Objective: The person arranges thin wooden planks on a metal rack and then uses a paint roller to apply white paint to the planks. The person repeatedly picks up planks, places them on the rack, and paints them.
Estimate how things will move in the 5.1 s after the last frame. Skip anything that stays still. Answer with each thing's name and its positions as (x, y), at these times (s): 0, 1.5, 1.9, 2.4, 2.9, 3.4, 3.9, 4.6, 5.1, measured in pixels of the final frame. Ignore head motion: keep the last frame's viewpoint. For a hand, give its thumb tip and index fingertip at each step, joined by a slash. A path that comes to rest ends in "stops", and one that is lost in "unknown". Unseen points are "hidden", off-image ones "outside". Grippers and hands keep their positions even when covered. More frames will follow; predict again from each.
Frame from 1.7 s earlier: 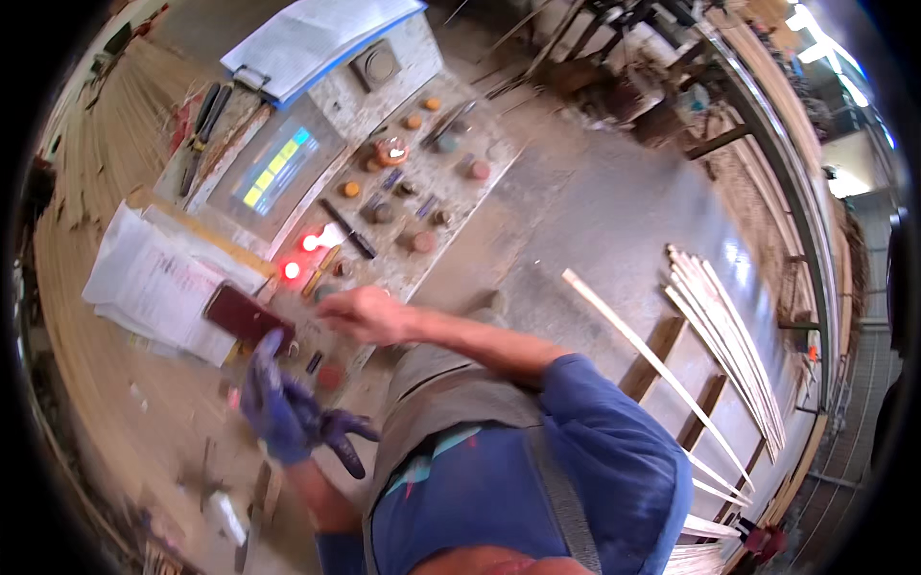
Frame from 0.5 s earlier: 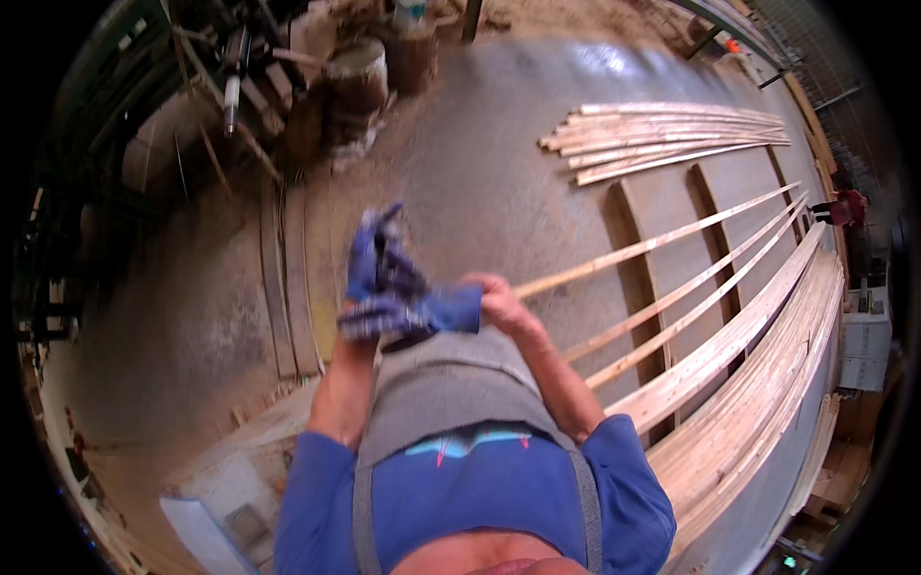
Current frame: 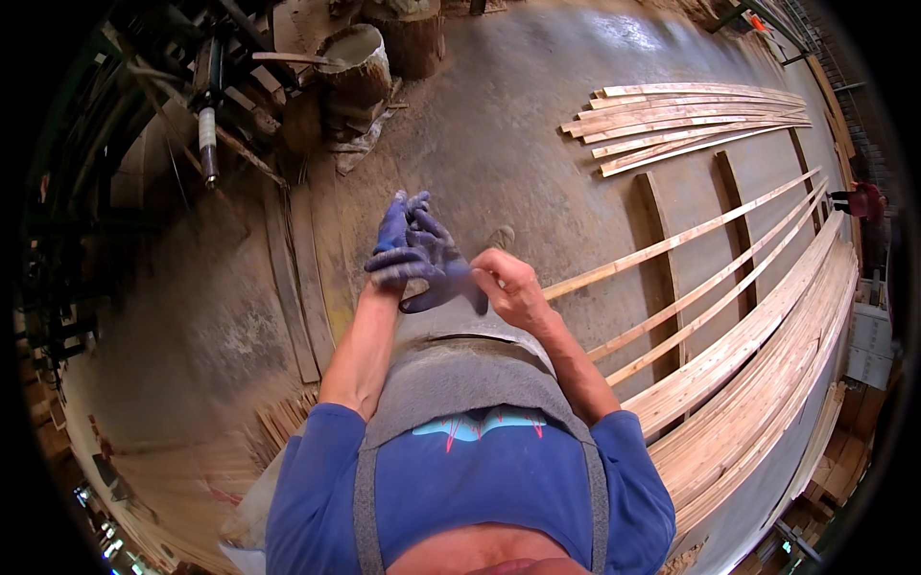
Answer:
left hand: (404, 197)/(425, 203) (546, 49)/(541, 70) (571, 38)/(565, 61) (596, 23)/(586, 39) outside outside outside outside outside
right hand: (475, 275)/(478, 271) (556, 62)/(565, 68) (572, 31)/(579, 36) (583, 41)/(578, 46) outside outside outside outside outside

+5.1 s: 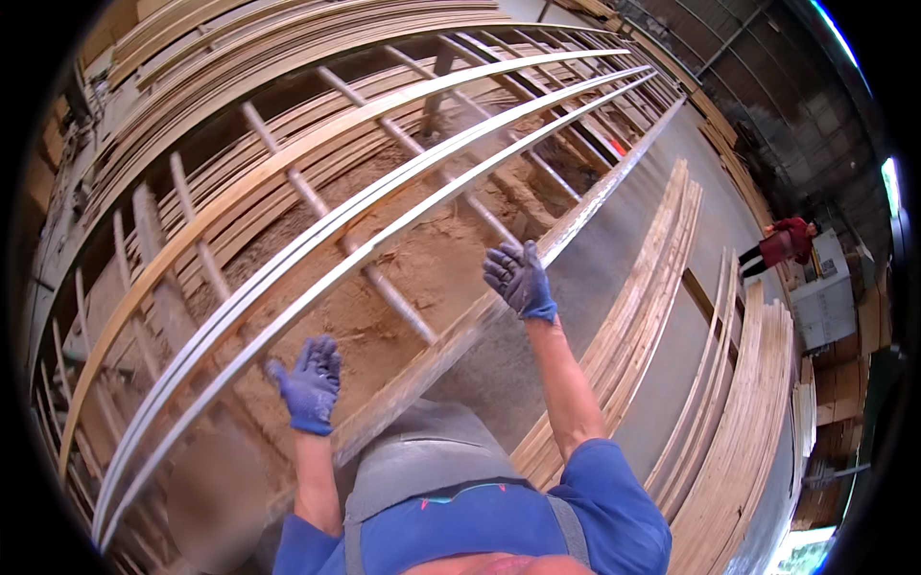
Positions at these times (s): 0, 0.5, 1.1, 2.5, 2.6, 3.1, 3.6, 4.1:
long thin wooden plank: (360, 256) (360, 256) (426, 129) (292, 217) (294, 219) (323, 252) (388, 151) (422, 110)
long thin wooden plank: (338, 227) (338, 227) (424, 118) (298, 106) (298, 106) (298, 106) (298, 106) (434, 80)
long thin wooden plank: (332, 218) (332, 218) (418, 121) (277, 168) (277, 168) (277, 168) (277, 168) (414, 86)
left hand: (271, 359)/(310, 339) (244, 334)/(252, 312) (214, 284)/(226, 277) (260, 238)/(286, 238) (263, 244)/(288, 242) (292, 286)/(319, 278) (235, 308)/(262, 300) (219, 273)/(245, 271)
right hand: (533, 240)/(501, 246) (512, 165)/(480, 174) (472, 112)/(452, 121) (488, 116)/(481, 123) (489, 118)/(480, 124) (509, 144)/(504, 158) (427, 126)/(426, 147) (444, 97)/(438, 117)

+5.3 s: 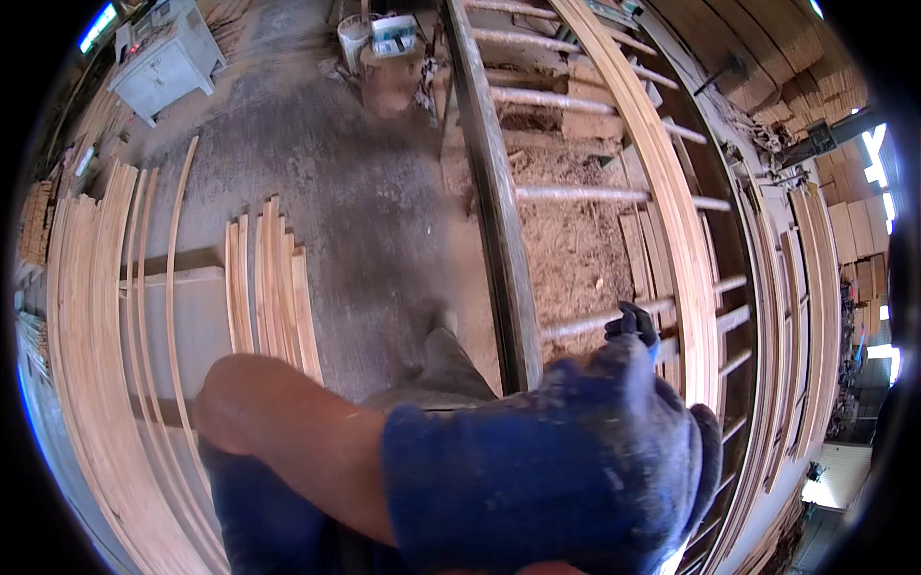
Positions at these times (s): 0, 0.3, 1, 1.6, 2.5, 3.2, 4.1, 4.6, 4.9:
pale wooden slat: hidden hidden hidden hidden hidden (97, 243) (107, 235) (127, 243) (127, 243)
bundle of wooden planks: hidden hidden (110, 391) (110, 391) (110, 391) (110, 391) (110, 391) (110, 391) (134, 237)
left hand: (552, 352)/(641, 329) (297, 0)/outside (247, 146)/(244, 162) (240, 212)/(255, 209) (168, 164)/(178, 162) (157, 150)/(164, 146) (120, 167)/(125, 168) (142, 176)/(149, 173) (137, 188)/(144, 182)
right hand: (628, 315)/(623, 305) (518, 137)/(513, 133) (407, 141)/(409, 146) (252, 61)/(255, 65) (198, 78)/(202, 81) (146, 121)/(149, 121) (128, 155)/(126, 160) (129, 168)/(131, 172) (131, 174)/(140, 171)

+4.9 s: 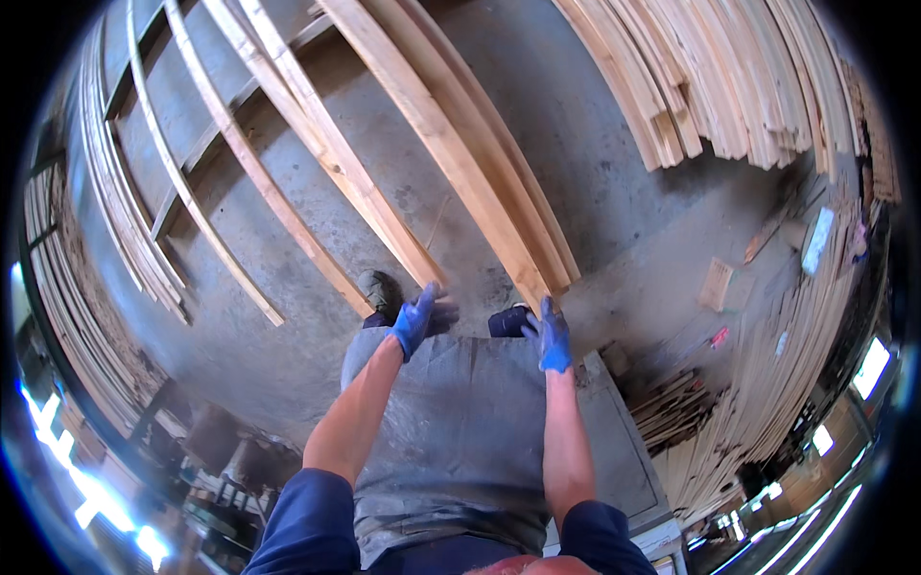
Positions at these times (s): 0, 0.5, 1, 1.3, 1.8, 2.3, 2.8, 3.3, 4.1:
bundle of wooden planks: (432, 129) (393, 142) (386, 170) (384, 166) (334, 131) (315, 90) (197, 94) (61, 239) (52, 331)
left hand: (430, 283)/(446, 295) (417, 230)/(441, 250) (445, 217)/(473, 222) (442, 217)/(469, 224) (420, 220)/(447, 228) (430, 225)/(458, 234) (399, 254)/(432, 262) (257, 356)/(292, 347) (168, 390)/(190, 382)
right hand: (547, 303)/(542, 302) (523, 307)/(521, 306) (519, 310)/(520, 307) (516, 310)/(517, 307) (480, 316)/(534, 280) (465, 343)/(497, 303) (374, 457)/(411, 415) (247, 531)/(248, 503) (164, 493)/(160, 468)

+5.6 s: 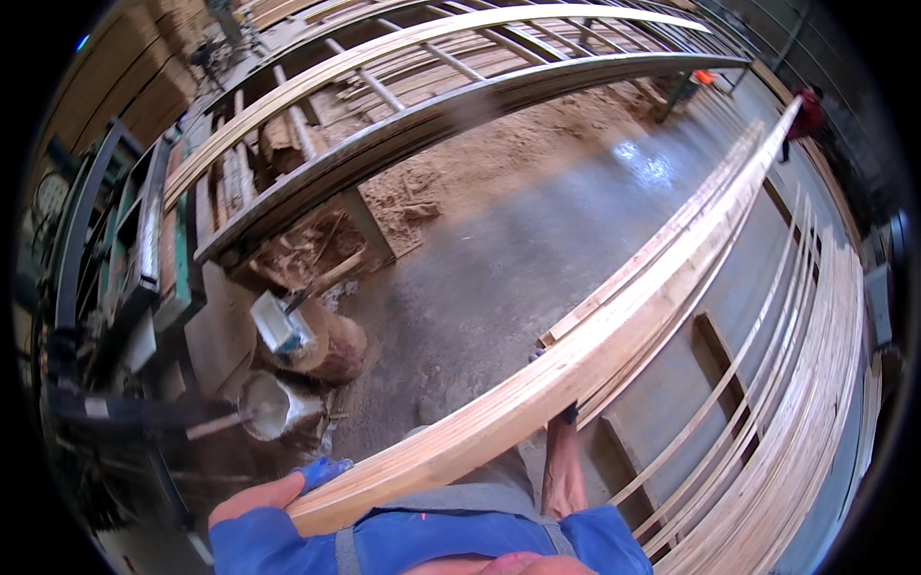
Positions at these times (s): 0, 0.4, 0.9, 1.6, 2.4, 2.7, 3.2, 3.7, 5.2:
bundle of wooden planks: (590, 352) (592, 212) (529, 112) (452, 63) (340, 28) (330, 31) (335, 24) (337, 26) (527, 33)
left hand: (354, 460)/(348, 471) (416, 310)/(412, 331) (339, 185)/(337, 199) (303, 143)/(301, 157) (323, 128)/(318, 153) (335, 125)/(333, 151) (335, 120)/(325, 148) (335, 126)/(326, 153) (348, 135)/(350, 145)
right hand: (575, 364)/(551, 353) (527, 284)/(514, 278) (408, 164)/(402, 166) (352, 128)/(355, 137) (400, 45)/(377, 31) (415, 41)/(391, 27) (426, 34)/(396, 22) (416, 34)/(388, 20) (434, 25)/(433, 20)

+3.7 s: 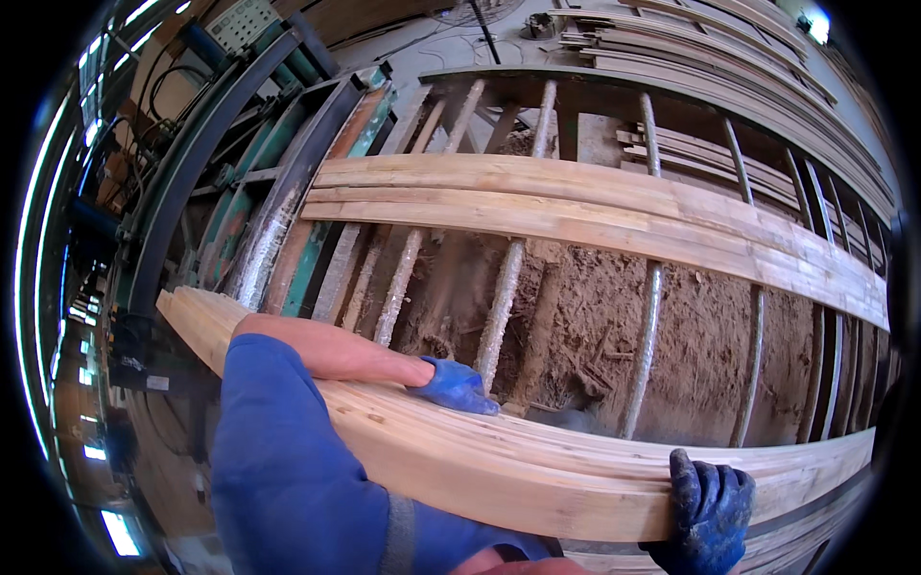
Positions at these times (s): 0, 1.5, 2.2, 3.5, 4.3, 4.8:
bundle of wooden planks: (540, 477) (794, 484) (801, 319) stops
thin wooden planks: hidden (822, 484) (620, 418) (868, 422) (691, 313) (721, 243)
left hand: (491, 411)/(468, 409) (516, 396)/(513, 399) (619, 437)/(650, 341) (607, 503)/(632, 456) (688, 421)/(688, 372) (648, 235)/(658, 191)
right hand: (652, 528)/(679, 448) (708, 502)/(724, 485) (743, 457)/(770, 403) (759, 470)/(787, 416) (765, 358)/(768, 329) (791, 303)/(796, 266)

